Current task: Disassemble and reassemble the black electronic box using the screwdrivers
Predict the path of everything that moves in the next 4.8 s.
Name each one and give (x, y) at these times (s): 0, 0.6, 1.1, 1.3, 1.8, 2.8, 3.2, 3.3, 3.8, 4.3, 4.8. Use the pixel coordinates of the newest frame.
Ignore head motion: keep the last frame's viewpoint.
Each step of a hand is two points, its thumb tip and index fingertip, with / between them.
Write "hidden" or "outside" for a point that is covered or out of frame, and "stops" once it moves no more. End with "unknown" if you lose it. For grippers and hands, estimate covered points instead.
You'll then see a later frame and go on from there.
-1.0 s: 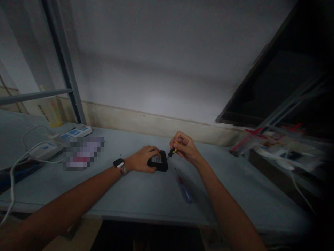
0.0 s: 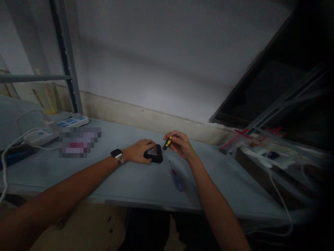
yellow and black screwdriver: (167, 144) (167, 142) (168, 142) (166, 142) (167, 141) (167, 143) (168, 142) (169, 143) (172, 136) (135, 140) (133, 140)
right hand: (170, 137)/(169, 137) (170, 134)/(167, 134) (169, 135)/(167, 134) (169, 135)/(165, 135) (170, 135)/(168, 134) (166, 138)/(172, 137) (166, 138)/(171, 137) (164, 139)/(173, 137) (167, 135)/(167, 132) (135, 142)/(134, 139) (132, 142)/(130, 139)

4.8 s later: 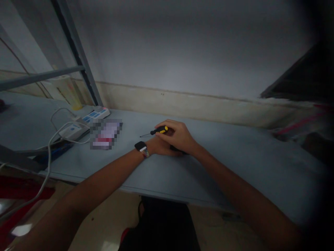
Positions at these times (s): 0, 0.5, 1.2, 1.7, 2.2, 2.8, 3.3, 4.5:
black electronic box: (179, 149) (179, 149) (179, 149) (179, 149) (179, 160) stops
yellow and black screwdriver: (157, 131) (156, 131) (161, 127) (192, 119) (204, 124) (203, 126) stops
tiny black screw: (140, 137) (140, 137) (142, 134) (166, 125) (178, 128) (176, 131) (176, 133) (175, 134)
left hand: (180, 155)/(185, 140) (181, 154)/(185, 139) (180, 154)/(187, 138) (182, 154)/(188, 145) (180, 158)/(189, 155) (182, 151)/(184, 151) (179, 137)/(175, 132) (177, 138)/(173, 132)
right hand: (156, 134)/(154, 130) (156, 133)/(154, 130) (161, 129)/(159, 125) (191, 119)/(192, 116) (206, 124)/(205, 121) (205, 125)/(204, 123) stops

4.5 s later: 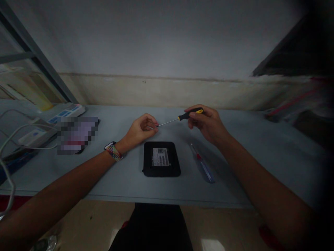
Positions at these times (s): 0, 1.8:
yellow and black screwdriver: (185, 116) (163, 135)
right hand: (187, 114)/(186, 112) (160, 148)/(165, 118)

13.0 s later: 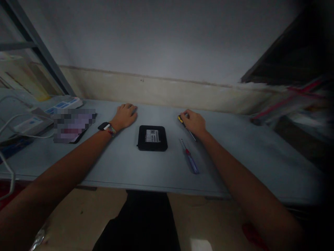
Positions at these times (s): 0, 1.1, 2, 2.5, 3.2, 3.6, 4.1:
yellow and black screwdriver: (184, 124) (185, 124) (182, 123) (183, 123) (184, 122) (182, 121) (190, 120)
left hand: (136, 113)/(137, 108) (137, 113)/(138, 108) (137, 113)/(138, 108) (137, 114)/(138, 108) (141, 115)/(143, 113) (151, 130)/(153, 129) (151, 135)/(154, 135)
right hand: (181, 114)/(182, 116) (177, 114)/(179, 116) (176, 118)/(179, 117) (175, 118)/(180, 117) (175, 118)/(178, 116) (176, 118)/(178, 116) (185, 108)/(188, 108)

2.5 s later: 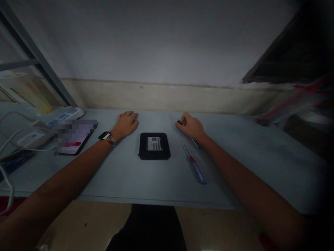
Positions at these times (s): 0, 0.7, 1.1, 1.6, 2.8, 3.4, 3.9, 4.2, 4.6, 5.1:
yellow and black screwdriver: (184, 127) (185, 126) (184, 125) (191, 124) (164, 126) (149, 128) (149, 128) (153, 126) stops
left hand: (137, 120)/(138, 115) (141, 122)/(143, 119) (151, 137)/(154, 135) (152, 143)/(155, 142) (153, 142)/(155, 142) stops
right hand: (176, 123)/(181, 122) (176, 122)/(179, 120) (177, 123)/(179, 121) (185, 112)/(189, 112) (167, 126)/(169, 115) (147, 118)/(149, 119) (149, 115)/(151, 119) (152, 117)/(156, 120) (153, 118)/(153, 117) (151, 119)/(154, 117)

